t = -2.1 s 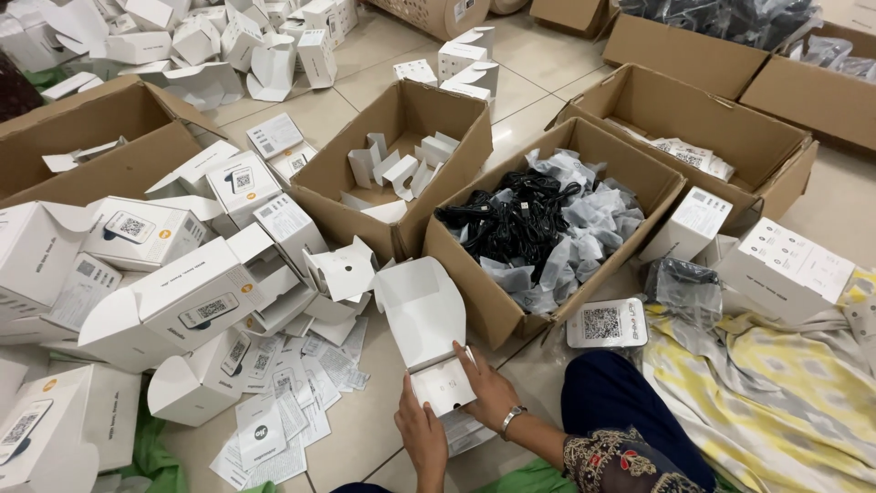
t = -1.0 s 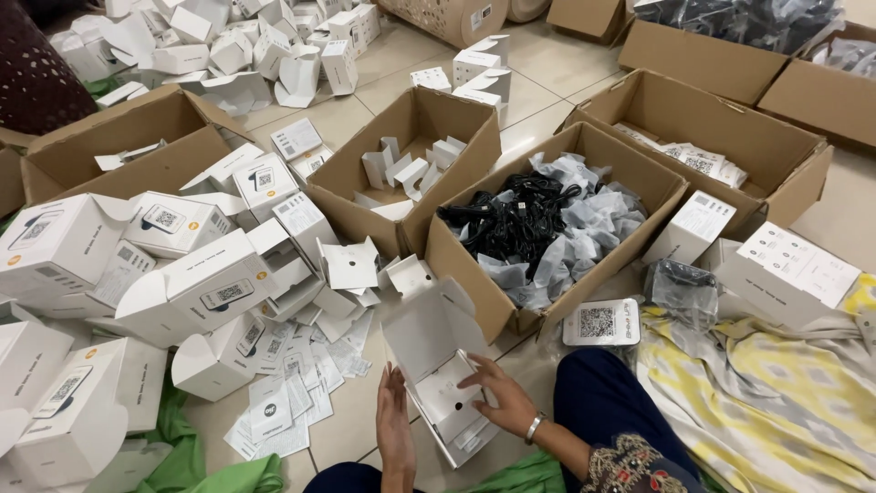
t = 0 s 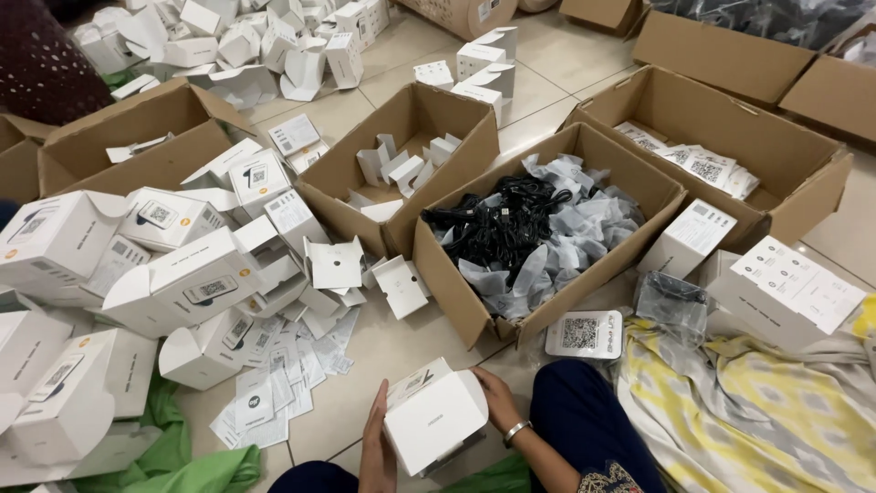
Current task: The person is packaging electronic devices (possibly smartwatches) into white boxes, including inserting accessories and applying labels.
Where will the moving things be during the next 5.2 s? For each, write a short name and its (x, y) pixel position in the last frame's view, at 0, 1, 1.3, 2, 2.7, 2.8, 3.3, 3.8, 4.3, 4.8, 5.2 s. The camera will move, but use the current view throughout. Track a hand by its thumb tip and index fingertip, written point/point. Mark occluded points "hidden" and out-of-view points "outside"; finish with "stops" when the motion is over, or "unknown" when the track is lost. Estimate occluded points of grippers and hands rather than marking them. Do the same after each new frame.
white device box with QR print: (434, 415) (416, 408) (262, 343) (189, 296) stops
white device box with QR print: (787, 294) hidden hidden hidden (779, 269) (760, 269) (727, 291) (457, 377) (395, 394) (422, 397) (416, 373)
left hand: (378, 400)/(387, 385) (351, 414)/(344, 405) (218, 448)/(217, 435) (333, 351)/(333, 336) (623, 334)/(609, 318) (622, 335)/(609, 320) (610, 346)/(587, 325) (432, 383)/(409, 362) (383, 400)/(368, 396) (388, 401)/(370, 395) (404, 413)/(380, 383)
right hand: (471, 379)/(461, 375) (429, 390)/(436, 372) (263, 328)/(277, 317) (388, 339)/(390, 318) (682, 292)/(742, 234) (698, 294)/(756, 223) (689, 331)/(774, 290) (514, 360)/(473, 369) (434, 411)/(438, 394) (465, 404)/(469, 405) (455, 379)/(448, 377)

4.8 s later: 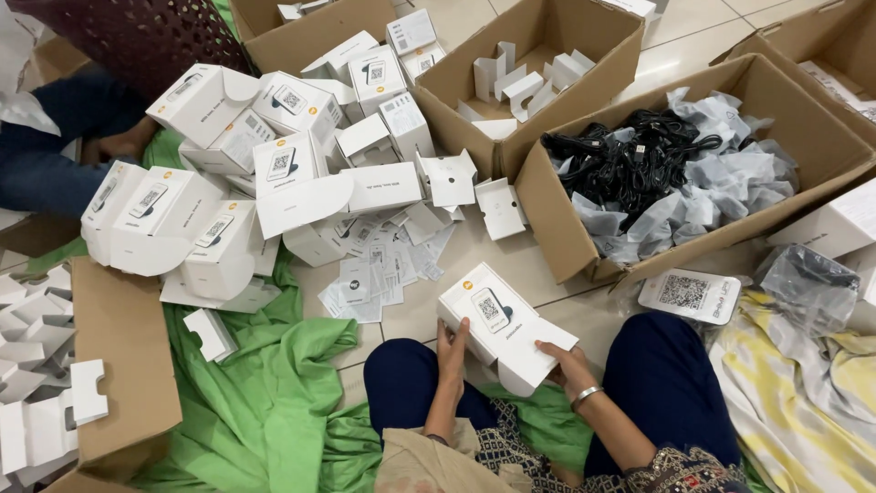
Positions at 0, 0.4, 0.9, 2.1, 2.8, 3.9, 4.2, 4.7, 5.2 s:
white device box with QR print: (502, 326) (507, 304) (504, 295) (493, 286) (501, 285) (499, 284) (504, 285) stops
left hand: (466, 321)/(447, 312) (480, 336)/(462, 304) (504, 341)/(465, 303) (491, 335)/(460, 300) (494, 328)/(471, 303) (484, 323)/(472, 302) (490, 326)/(473, 303) (498, 337)/(482, 305) (500, 335)/(486, 307)
right hand: (539, 342)/(540, 343) (538, 318)/(528, 314) (542, 318)/(532, 314) (512, 225)/(515, 195) (512, 331)/(490, 288) (515, 324)/(496, 304) (517, 337)/(507, 331) (517, 302)/(505, 294) (509, 306)/(508, 298)

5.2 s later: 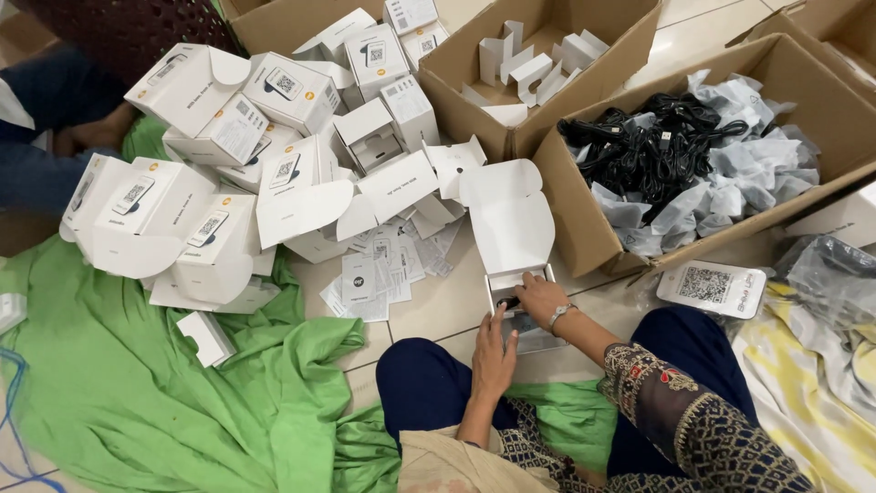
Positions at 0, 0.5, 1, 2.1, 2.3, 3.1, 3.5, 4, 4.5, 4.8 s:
white device box with QR print: (521, 281) (525, 282) (529, 280) (525, 280) (527, 278) (528, 280) (531, 282) (532, 281) (530, 294) (540, 297)
coiled black USB cable: (512, 303) (600, 248) (768, 145) stops
left hand: (515, 334)/(501, 304) (521, 335)/(493, 300) (524, 334)/(498, 300) (527, 334)/(496, 299) (524, 337)/(495, 299) (518, 343)/(489, 305) (519, 345)/(493, 307) (521, 349)/(493, 309) (487, 252)/(492, 249) (475, 244)/(499, 238)
right hand: (523, 303)/(522, 295) (656, 182)/(679, 150) (530, 324)/(522, 327) (555, 328)/(547, 312) (542, 329)/(528, 325) (522, 285)/(522, 274) (525, 282)/(533, 267) (541, 321)/(542, 286) (549, 331)/(532, 299) (552, 336)/(535, 305)

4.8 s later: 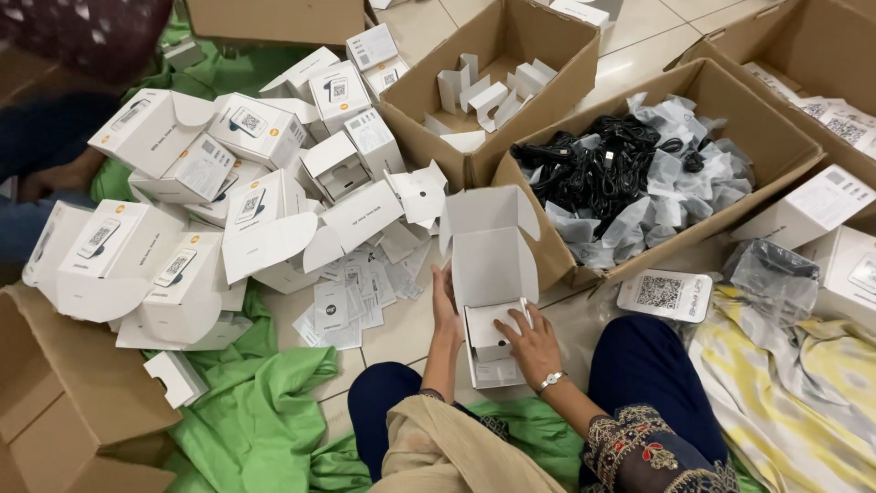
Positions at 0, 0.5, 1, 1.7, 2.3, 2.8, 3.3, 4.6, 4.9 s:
white device box with QR print: (497, 315) (503, 343) (504, 348) (495, 362) (213, 196) stops
white device box with QR print: (810, 210) (810, 210) (810, 210) (810, 210) (810, 210) (810, 210) (834, 190) (757, 228) (576, 295)
left hand: (433, 267)/(458, 259) (423, 310)/(435, 286) (463, 324)/(444, 306) (476, 358)/(471, 349) (314, 355)/(297, 344) (455, 289)/(444, 276) (705, 292)/(688, 271) (615, 245)/(602, 241) (468, 267)/(480, 271)
right hand: (516, 351)/(497, 322) (545, 350)/(552, 327) (549, 332)/(540, 323) (513, 360)/(521, 320) (255, 202)/(288, 192) (477, 286)/(480, 258) (728, 249)/(793, 216) (742, 275)/(781, 212) (586, 352)/(583, 265)

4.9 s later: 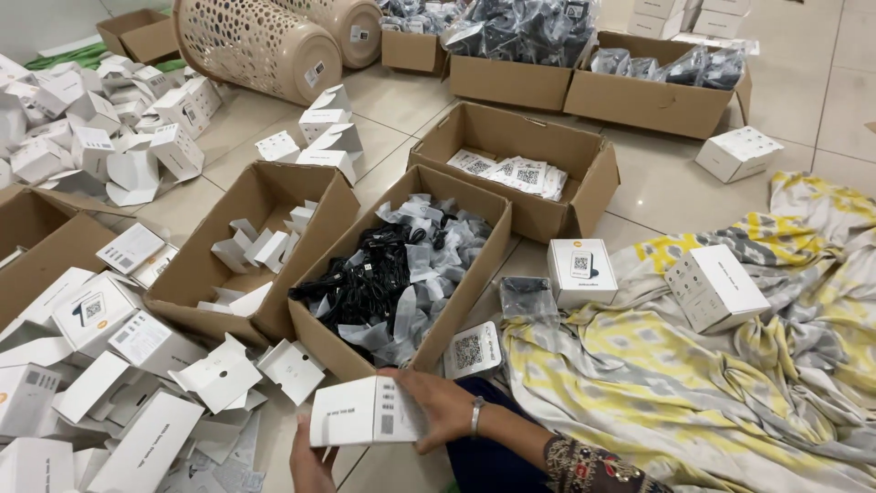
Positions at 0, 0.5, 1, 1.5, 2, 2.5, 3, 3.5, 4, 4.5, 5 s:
white device box with QR print: (367, 412) (349, 448) (345, 440) (341, 455) (317, 445) (301, 432) (293, 437) (291, 460) (299, 475) (286, 462) (292, 449)
right hand: (421, 448)/(388, 367) (402, 439)/(363, 420) (375, 433)/(381, 402) (383, 445)/(390, 421) (373, 447)/(372, 406) (362, 421)/(364, 399) (368, 441)/(363, 417) (355, 463)/(302, 459) outside/(354, 488) outside/(324, 475) (351, 464)/(310, 443)

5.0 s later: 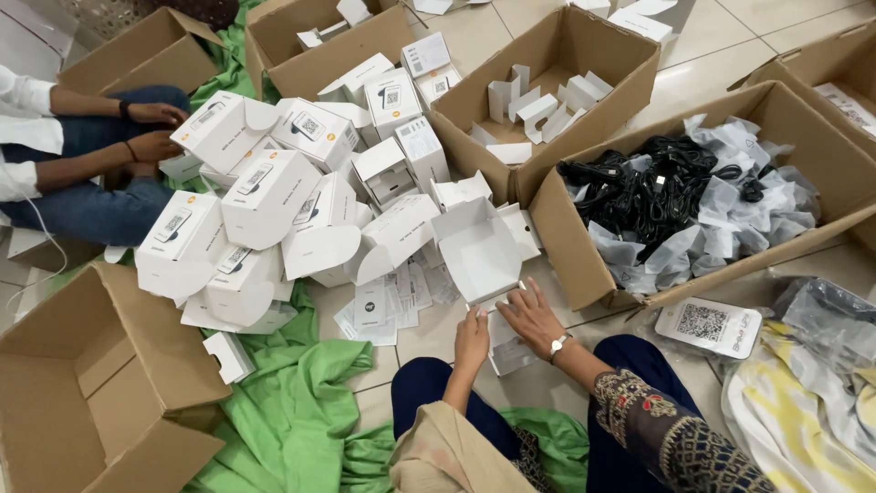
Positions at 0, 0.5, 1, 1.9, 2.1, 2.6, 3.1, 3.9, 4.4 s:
white device box with QR print: (501, 301) (500, 299) (502, 303) (507, 293) (505, 299) (519, 309) (526, 309) (531, 307) (530, 330)
left hand: (485, 314)/(479, 306) (488, 335)/(473, 302) (487, 333)/(477, 303) (489, 323)/(482, 292) (483, 326)/(482, 297) (474, 280)/(471, 275) (492, 299)/(487, 273) (495, 293)/(488, 270) (482, 302)/(484, 298)
right hand: (524, 340)/(501, 303) (503, 326)/(497, 312) (499, 329)/(486, 318) (638, 233)/(670, 172) (545, 285)/(554, 251) (535, 280)/(558, 270) (528, 323)/(526, 315) (591, 266)/(566, 271) (580, 281)/(557, 293)

